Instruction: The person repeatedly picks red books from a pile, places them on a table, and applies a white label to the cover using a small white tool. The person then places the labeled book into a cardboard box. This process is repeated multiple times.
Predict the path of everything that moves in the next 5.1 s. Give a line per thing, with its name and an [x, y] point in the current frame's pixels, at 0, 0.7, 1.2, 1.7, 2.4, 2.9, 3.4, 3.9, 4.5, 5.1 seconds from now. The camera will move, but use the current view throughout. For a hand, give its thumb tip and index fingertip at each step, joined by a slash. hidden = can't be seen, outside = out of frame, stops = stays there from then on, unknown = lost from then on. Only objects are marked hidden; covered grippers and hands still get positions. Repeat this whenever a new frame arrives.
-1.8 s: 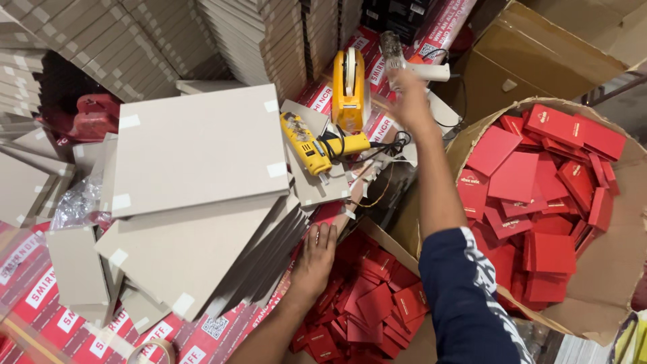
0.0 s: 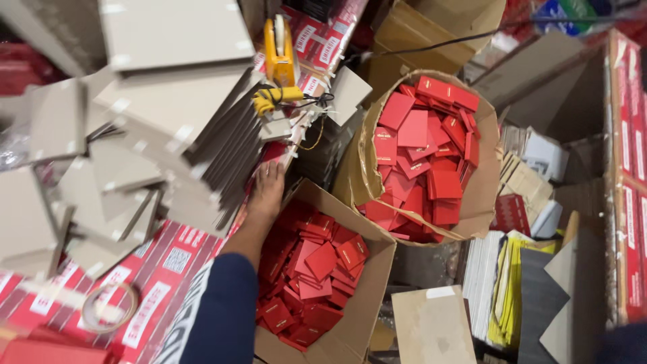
white hot glue gun: hidden hidden hidden outside [221, 263] [34, 219] outside outside outside outside
left hand: [273, 184]/[278, 160] [437, 195]/[437, 199] [300, 299]/[299, 313] outside/[387, 362] outside outside outside outside outside outside
right hand: [622, 9]/outside [630, 249]/outside [499, 308]/[501, 252] outside/[433, 333] [229, 331]/[199, 266] unknown

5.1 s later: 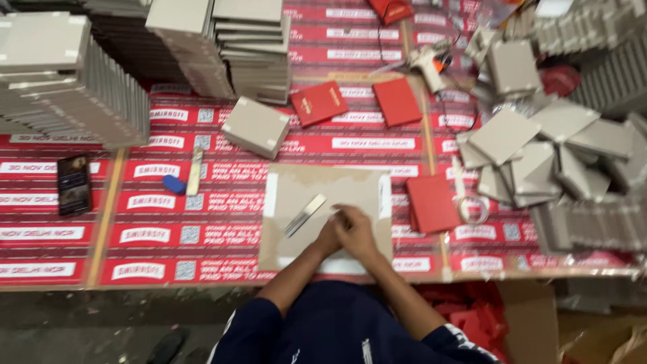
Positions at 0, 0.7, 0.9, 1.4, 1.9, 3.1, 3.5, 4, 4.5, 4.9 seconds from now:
small blade tool with white taped end: [305, 215] [299, 206] [289, 203] [274, 205] [289, 214] [288, 211] [288, 210] [280, 215] stops
cardboard sheet with white taped edges: [326, 218] [330, 215] [326, 212] [325, 224] [337, 227] [331, 231] stops
left hand: [356, 228]/[358, 217] [299, 215]/[292, 209] [284, 215]/[276, 208] [276, 219]/[265, 216] [285, 224]/[275, 215] [289, 224]/[277, 212] [290, 221]/[279, 211] [274, 231]/[264, 222] [268, 231]/[258, 223] [267, 230]/[257, 223]
right hand: [337, 219]/[336, 206] [353, 227]/[385, 200] [360, 229]/[400, 210] [358, 239]/[397, 215] [421, 199]/[460, 193] [424, 196]/[455, 195] [423, 193]/[456, 190] [413, 178]/[439, 169] [432, 92]/[430, 99] [335, 224]/[344, 233]

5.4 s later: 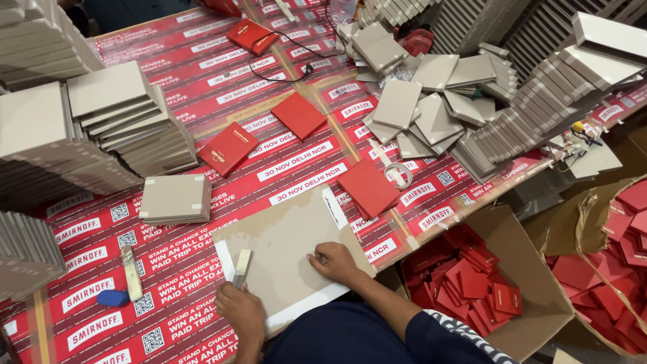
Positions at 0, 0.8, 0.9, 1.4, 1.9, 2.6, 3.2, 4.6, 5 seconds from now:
small blade tool with white taped end: [242, 269] [245, 265] [246, 265] [254, 252] [252, 258] [250, 261] [244, 259] [254, 256] [249, 255]
left hand: [243, 285]/[230, 284] [248, 283]/[235, 280] [250, 282]/[236, 279] [256, 271]/[243, 266] [252, 276]/[243, 272] [253, 277]/[239, 274] [248, 276]/[234, 274] [257, 273]/[244, 273] [255, 272]/[243, 272]
right hand: [310, 258]/[322, 261] [313, 257]/[323, 258] [315, 254]/[325, 256] [95, 182]/outside [247, 285]/[269, 272] [320, 236]/[332, 240] [321, 236]/[332, 239] [337, 221]/[348, 210] [335, 219]/[348, 206]

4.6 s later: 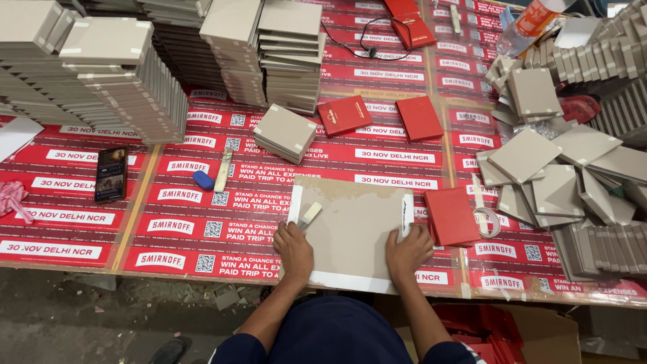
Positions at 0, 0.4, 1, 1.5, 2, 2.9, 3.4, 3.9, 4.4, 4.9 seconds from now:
red book with gold lettering: [345, 115] [345, 115] [345, 115] [345, 115] [345, 115] [344, 122] [355, 136] [360, 242] stops
small blade tool with white taped end: [308, 216] [306, 213] [313, 211] [315, 210] [268, 210] [248, 220] [244, 216] [281, 208] [344, 219] [335, 219]
left hand: [304, 231]/[293, 225] [302, 230]/[293, 224] [307, 229]/[298, 221] [307, 230]/[296, 219] [262, 229]/[256, 219] [246, 236]/[238, 231] [242, 230]/[234, 226] [274, 226]/[271, 226] [329, 218]/[340, 214] [317, 222]/[332, 216]
right hand: [394, 230]/[410, 227] [393, 228]/[411, 224] [396, 229]/[411, 225] [379, 220]/[386, 214] [296, 151]/[307, 110] [341, 130]/[366, 118] [365, 132]/[374, 128] [374, 243]/[389, 225] [353, 242]/[358, 221] [355, 238]/[355, 221]

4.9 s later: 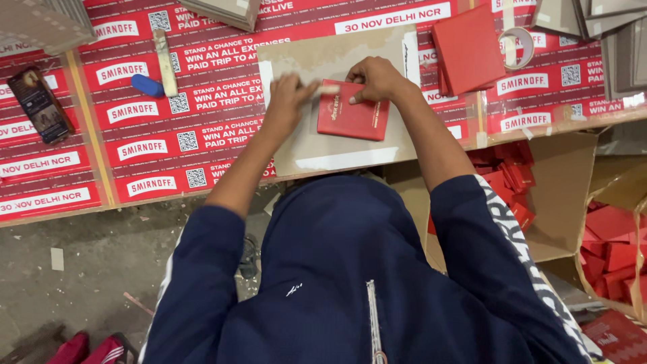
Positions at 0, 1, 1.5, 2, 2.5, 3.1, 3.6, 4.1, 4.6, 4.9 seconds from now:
red book with gold lettering: [353, 110] [355, 89] [353, 89] [356, 77] [353, 77] [352, 76] [353, 73] [343, 85] stops
small blade tool with white taped end: [325, 90] [340, 63] [336, 69] [313, 111] [314, 92] [328, 95] [353, 123] [306, 76] [331, 127] [288, 56]
left hand: [305, 99]/[321, 87] [329, 65]/[342, 58] [323, 76]/[338, 66] [301, 122]/[314, 106] [305, 112]/[309, 89] [316, 114]/[322, 90] [348, 129]/[353, 114] [294, 90]/[300, 75] [318, 139]/[329, 125] [285, 59]/[287, 51]
right hand: [353, 105]/[350, 84] [366, 81]/[371, 80] [362, 81]/[368, 81] [368, 78]/[369, 81] [366, 79]/[368, 79] [366, 78]/[367, 79] [370, 71]/[372, 71] [336, 137]/[344, 109] [344, 136]/[346, 115] [346, 139]/[349, 119]

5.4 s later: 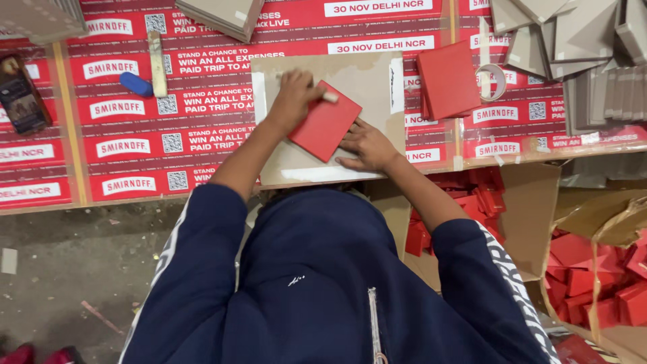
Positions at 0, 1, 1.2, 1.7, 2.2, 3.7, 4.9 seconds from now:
red book with gold lettering: [326, 121] [304, 108] [314, 117] [317, 103] [322, 96] [316, 97] [324, 108]
small blade tool with white taped end: [327, 96] [350, 110] [308, 64] [276, 87] [299, 66] [287, 54] [317, 82]
left hand: [314, 98]/[326, 92] [340, 115]/[338, 106] [312, 80]/[307, 69] [273, 100]/[274, 83] [290, 83]/[291, 62] [286, 79]/[288, 49] [328, 98]/[313, 78]
right hand: [339, 160]/[336, 144] [322, 161]/[320, 140] [321, 160]/[318, 141] [323, 141]/[324, 121] [342, 111]/[335, 113] [326, 119]/[326, 113] [337, 134]/[342, 111]

